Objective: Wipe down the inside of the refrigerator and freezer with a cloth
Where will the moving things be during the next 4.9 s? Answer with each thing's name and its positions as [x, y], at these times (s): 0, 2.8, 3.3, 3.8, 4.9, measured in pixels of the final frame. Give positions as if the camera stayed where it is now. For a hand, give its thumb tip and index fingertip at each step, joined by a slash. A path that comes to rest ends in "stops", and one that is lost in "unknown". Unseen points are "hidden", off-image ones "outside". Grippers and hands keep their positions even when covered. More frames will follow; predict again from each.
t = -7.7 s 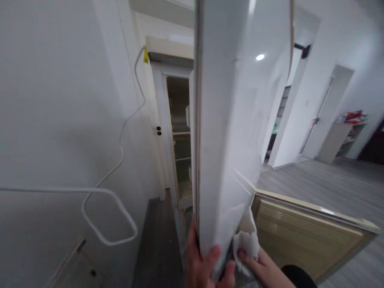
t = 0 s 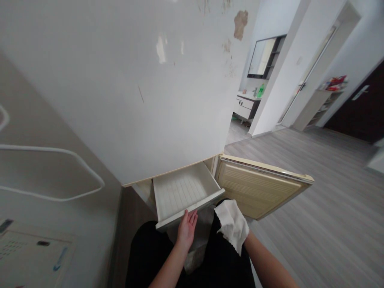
white cloth: hidden [179, 195] [185, 186] hidden [171, 194]
left hand: [188, 212]/[189, 212] [176, 224]/[174, 218] stops

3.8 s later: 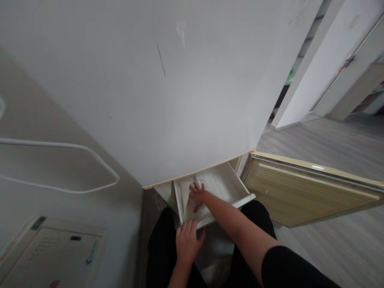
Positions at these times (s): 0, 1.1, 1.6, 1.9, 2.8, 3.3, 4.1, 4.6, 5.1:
white cloth: hidden [192, 193] [207, 210] [200, 205] [177, 190] [185, 211] [232, 182] [231, 189] [229, 195]

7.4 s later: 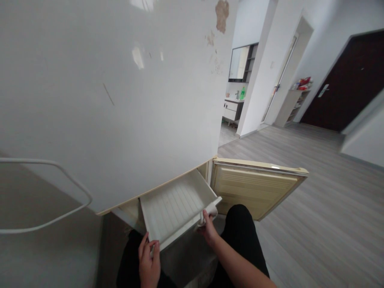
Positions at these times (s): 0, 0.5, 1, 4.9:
white cloth: [208, 216] [195, 226] [181, 238] [193, 239]
left hand: [157, 244]/[158, 244] [158, 244]/[149, 238] [153, 245]/[154, 241] [197, 236]/[199, 233]

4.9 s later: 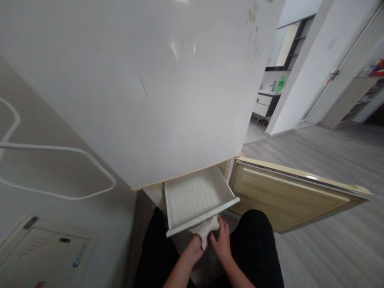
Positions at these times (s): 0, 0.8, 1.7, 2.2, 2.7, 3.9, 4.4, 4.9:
white cloth: [205, 230] [202, 234] [207, 245] [207, 234] [212, 222] [196, 226] [195, 226] [212, 224]
left hand: [210, 229]/[212, 227] [203, 247]/[202, 244] [216, 270]/[227, 258] [212, 253]/[215, 242] [210, 251]/[212, 245] [193, 236]/[192, 234] unknown
right hand: [213, 232]/[217, 218] [199, 255]/[200, 257] unknown

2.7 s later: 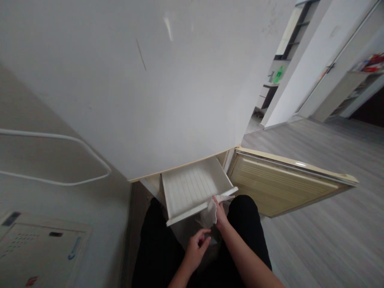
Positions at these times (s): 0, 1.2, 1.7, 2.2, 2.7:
white cloth: [211, 210] [196, 215] [194, 215] [211, 213] [198, 214]
left hand: [210, 237]/[211, 232] [192, 224]/[191, 223] unknown
right hand: [213, 199]/[213, 197] [198, 201]/[193, 206] [199, 200]/[201, 200] [220, 193]/[211, 192] [204, 198]/[208, 196]

